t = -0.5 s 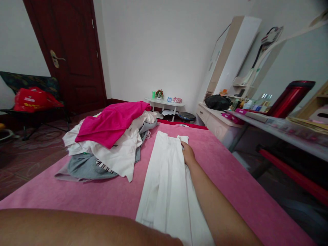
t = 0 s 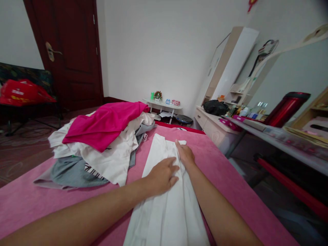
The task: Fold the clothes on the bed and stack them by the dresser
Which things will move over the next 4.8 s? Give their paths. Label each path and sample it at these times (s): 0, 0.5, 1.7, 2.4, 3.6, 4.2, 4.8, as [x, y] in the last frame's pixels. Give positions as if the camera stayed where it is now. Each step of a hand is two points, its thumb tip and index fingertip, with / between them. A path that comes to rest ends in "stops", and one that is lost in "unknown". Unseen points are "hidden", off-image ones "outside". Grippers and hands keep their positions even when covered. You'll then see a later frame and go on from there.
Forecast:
white trousers: [168, 202] [169, 206] [161, 213] [168, 215] [172, 180] [171, 180] [176, 145]
left hand: [177, 177]/[179, 168] [178, 178]/[174, 159] outside [163, 206]/[159, 202] [163, 153]/[159, 156] unknown
right hand: [177, 142]/[177, 149] [178, 142]/[181, 140] outside [188, 202]/[185, 192] [187, 165]/[187, 163] [186, 152]/[186, 152] [189, 158]/[184, 153]

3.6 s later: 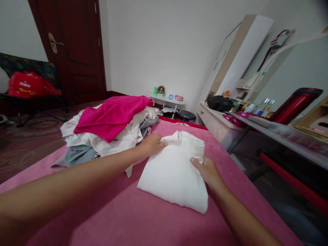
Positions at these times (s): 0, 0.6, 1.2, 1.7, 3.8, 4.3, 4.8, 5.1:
white trousers: [175, 172] [174, 174] [179, 141] [179, 157] [188, 153] [196, 142] [202, 135] [203, 135]
right hand: [190, 159]/[190, 156] [189, 146]/[189, 146] [191, 153]/[187, 148] [200, 153]/[193, 152] [190, 145]/[190, 144] unknown

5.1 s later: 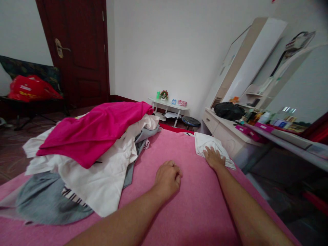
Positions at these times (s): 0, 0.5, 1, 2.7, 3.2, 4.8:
magenta T-shirt: [94, 131] [94, 131] [100, 136] [198, 208] [187, 217] [173, 201]
left hand: [177, 176]/[182, 177] [179, 178]/[181, 176] [121, 120]/[122, 111] [216, 236]/[206, 188] [179, 222]/[171, 203] [146, 136]/[142, 134]
right hand: [204, 151]/[206, 147] [198, 164]/[203, 160] [197, 170]/[203, 165] [224, 173]/[218, 170] [192, 183]/[197, 163] [225, 159]/[231, 153]

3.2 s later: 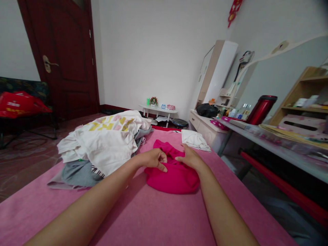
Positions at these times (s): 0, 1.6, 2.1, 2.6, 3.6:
magenta T-shirt: [172, 171] [161, 158] [156, 157] [182, 148] [152, 166]
left hand: [167, 173]/[162, 167] [143, 130]/[140, 129] [136, 125]/[133, 126] [131, 123]/[130, 127] [140, 122]/[137, 125]
right hand: [176, 158]/[180, 146] [191, 137]/[195, 134] [163, 171]/[161, 173] [234, 142]/[241, 140] [167, 185]/[160, 179]

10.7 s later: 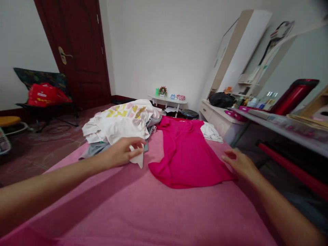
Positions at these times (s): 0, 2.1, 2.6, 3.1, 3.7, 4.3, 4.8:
magenta T-shirt: [187, 156] [187, 156] [184, 151] [182, 153] [180, 155] stops
left hand: [142, 150]/[143, 144] [176, 145]/[175, 140] [176, 145]/[175, 139] [176, 145]/[175, 139] [179, 142]/[177, 136] [172, 134]/[168, 129] [165, 147]/[164, 141]
right hand: [221, 156]/[221, 153] [204, 135]/[209, 134] [206, 130]/[210, 126] unknown

